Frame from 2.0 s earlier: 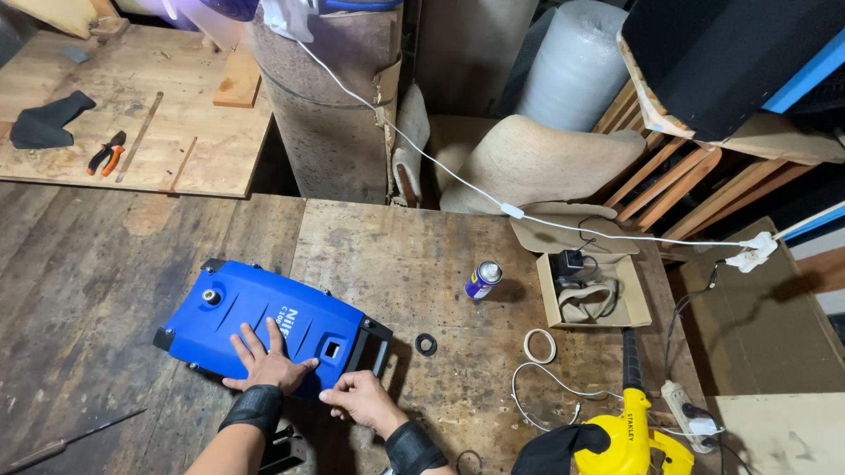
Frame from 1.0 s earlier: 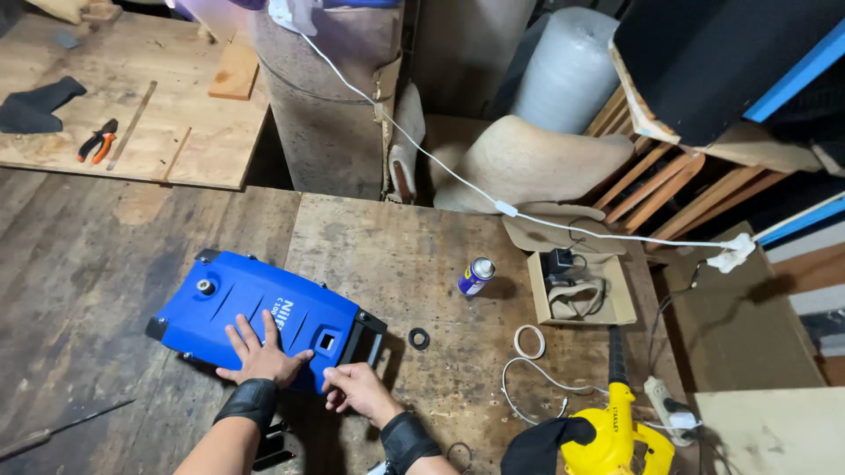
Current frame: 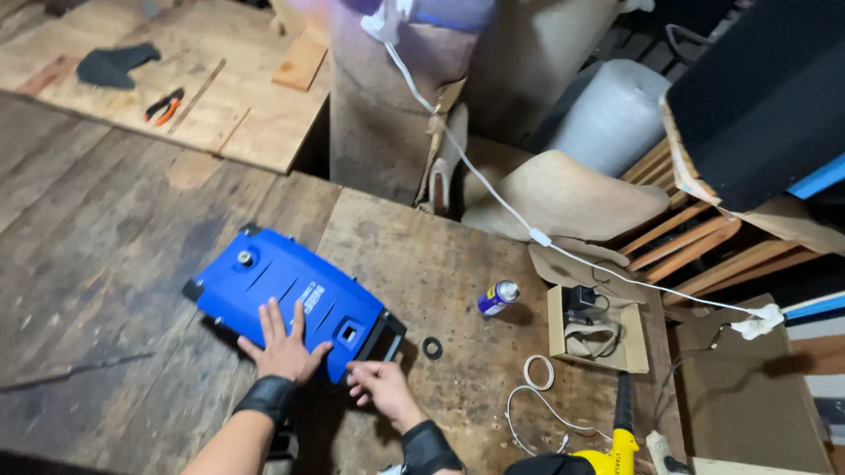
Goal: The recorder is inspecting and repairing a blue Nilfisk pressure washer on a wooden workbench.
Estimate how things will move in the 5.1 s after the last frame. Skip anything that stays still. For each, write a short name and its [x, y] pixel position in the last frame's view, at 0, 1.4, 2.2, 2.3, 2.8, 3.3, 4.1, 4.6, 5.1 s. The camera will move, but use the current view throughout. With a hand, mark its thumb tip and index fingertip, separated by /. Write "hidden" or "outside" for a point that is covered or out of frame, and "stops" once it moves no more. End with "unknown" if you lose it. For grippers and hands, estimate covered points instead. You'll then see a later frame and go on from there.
small metal hex key: hidden hidden hidden hidden hidden hidden hidden [375, 387] [393, 430]
left hand: [331, 347]/[294, 303] [320, 339]/[286, 296] [320, 342]/[288, 298] [320, 341]/[289, 298] [325, 341]/[292, 298] [328, 343]/[294, 300] [329, 347]/[295, 306] [279, 366]/[274, 325] [297, 412]/[304, 403]
right hand: [354, 374]/[345, 371] [341, 375]/[342, 372] [370, 362]/[358, 374] [362, 364]/[356, 377] [366, 362]/[361, 355] [372, 352]/[356, 360] [363, 372]/[355, 378] [386, 385]/[379, 383] [401, 428]/[396, 427]

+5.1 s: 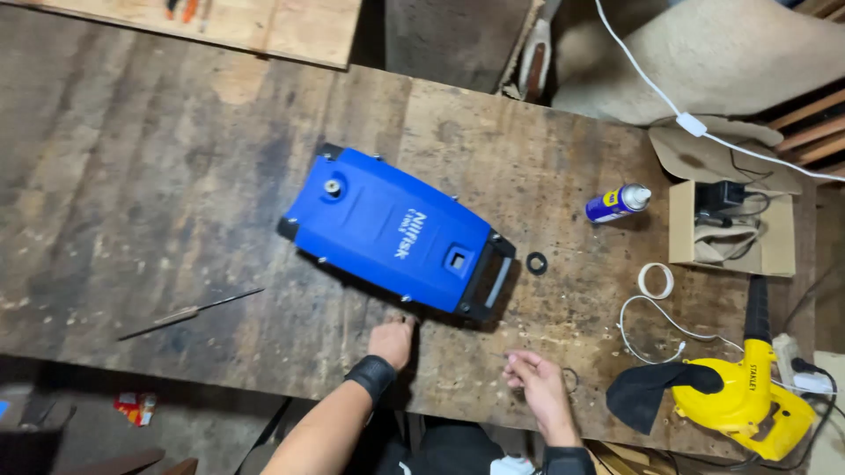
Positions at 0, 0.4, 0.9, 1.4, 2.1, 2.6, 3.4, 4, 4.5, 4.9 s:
small metal hex key: [504, 356] [512, 344] [501, 331] [498, 328] [476, 319] [472, 316] [468, 315] [470, 313] [475, 310] [479, 308]
left hand: [403, 334]/[408, 325] [417, 335]/[414, 331] [464, 321]/[463, 315] [455, 312]/[452, 314] [460, 315]/[459, 307] [464, 313]/[461, 306] [463, 313]/[462, 308] [463, 314]/[463, 305] [469, 310]/[469, 298] [476, 309]/[473, 297]
right hand: [513, 355]/[506, 352] [518, 348]/[510, 344] [516, 331]/[506, 327] [514, 327]/[502, 322] [493, 320]/[486, 313] [481, 315]/[477, 308] [474, 317]/[467, 305] stops

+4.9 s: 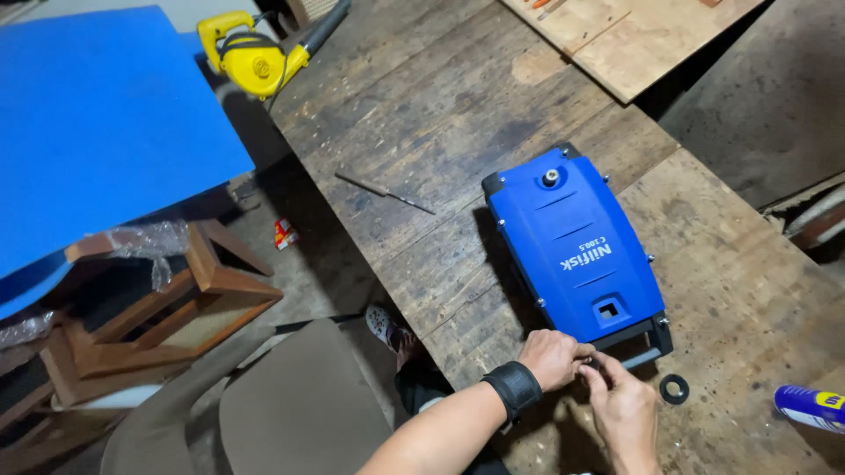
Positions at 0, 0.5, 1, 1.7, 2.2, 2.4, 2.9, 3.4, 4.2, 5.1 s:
blue Nilfisk pressure washer: [576, 253] [566, 250] [575, 268] [552, 262] [542, 260] [544, 259] [544, 257] [538, 247] stops
small metal hex key: [602, 362] [608, 365] hidden hidden hidden [575, 358] [550, 359] [492, 287] [493, 282] [501, 284]
left hand: [588, 366]/[592, 356] [571, 360]/[586, 333] [496, 260]/[505, 205] [466, 268]/[485, 225] [468, 278]/[486, 244] [485, 297]/[528, 238] [496, 302]/[530, 244] [481, 296]/[496, 290] [481, 291]/[493, 288] [489, 291]/[497, 286]
right hand: [587, 367]/[595, 352] [628, 376]/[628, 360] [595, 387]/[596, 373] [611, 396]/[615, 381] [587, 370]/[589, 355] [582, 366]/[585, 348] [553, 362]/[557, 367] [493, 293]/[500, 295] [496, 289]/[500, 289] [512, 287]/[499, 287]

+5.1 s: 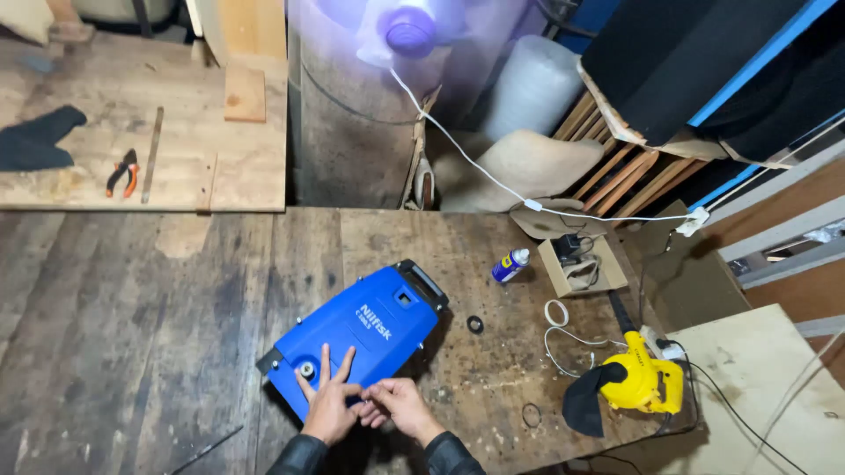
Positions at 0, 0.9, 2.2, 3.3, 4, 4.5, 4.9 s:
right hand: [373, 386]/[365, 397] [360, 413]/[364, 408] [361, 409]/[367, 411] [374, 385]/[373, 403] [368, 407]/[369, 405] [379, 387]/[377, 405] [379, 401]/[371, 401]

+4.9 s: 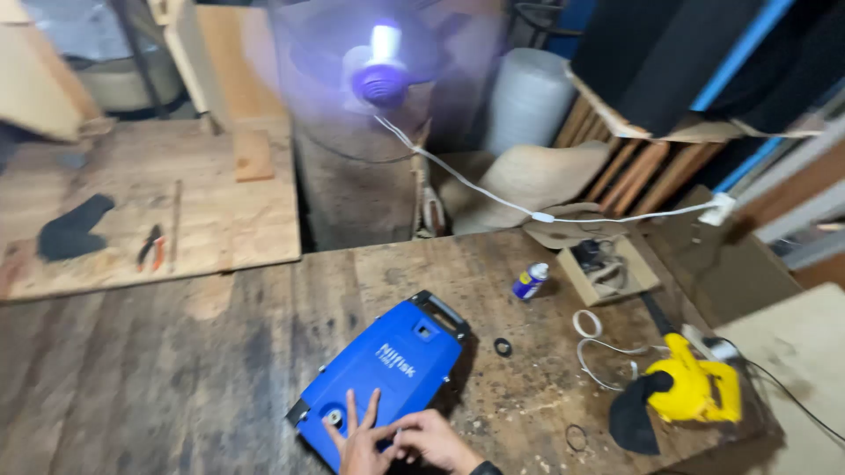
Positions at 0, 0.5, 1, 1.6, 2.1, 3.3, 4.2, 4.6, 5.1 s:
blue Nilfisk pressure washer: [380, 375] [380, 379] [375, 381] [380, 382] [389, 377] [408, 368] [403, 371] stops
small metal hex key: hidden hidden hidden [465, 411] [504, 399] [497, 389] [491, 391] [489, 389] [482, 392]
left hand: [401, 448]/[397, 430] [397, 453]/[389, 447] [394, 463]/[388, 452] [387, 470]/[384, 430] [324, 444]/[300, 407] [457, 472]/[446, 445] [451, 448]/[421, 365] stops
right hand: [398, 435]/[391, 436] [406, 411]/[394, 429] [441, 392]/[427, 407] [467, 391]/[452, 408] [505, 381]/[493, 399] [506, 381]/[497, 395] [495, 375]/[493, 389] [494, 375]/[492, 388] [481, 385]/[479, 392]

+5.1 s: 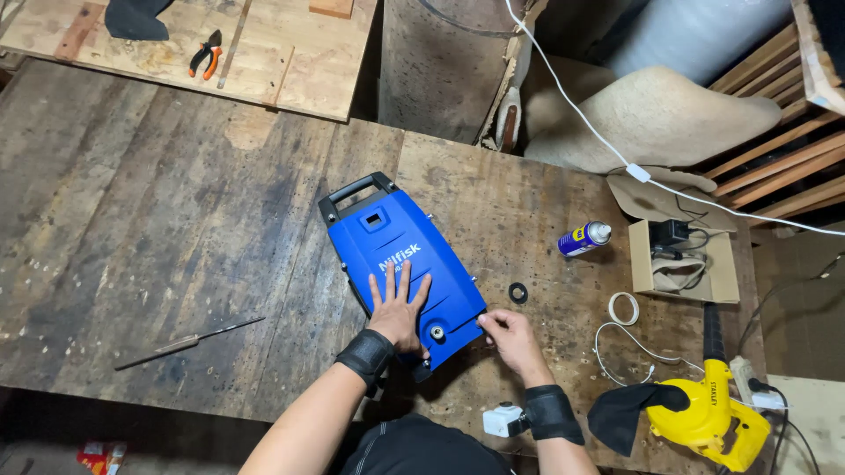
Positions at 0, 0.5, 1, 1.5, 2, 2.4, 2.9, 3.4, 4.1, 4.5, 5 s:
right hand: [482, 318]/[478, 324] [499, 319]/[489, 320] [487, 330]/[474, 320] [489, 312]/[477, 323] [487, 321]/[479, 320] [488, 324]/[488, 320] [501, 313]/[485, 321] [492, 324]/[487, 318] [499, 322]/[490, 310] [498, 313]/[491, 307] [504, 319]/[494, 309]

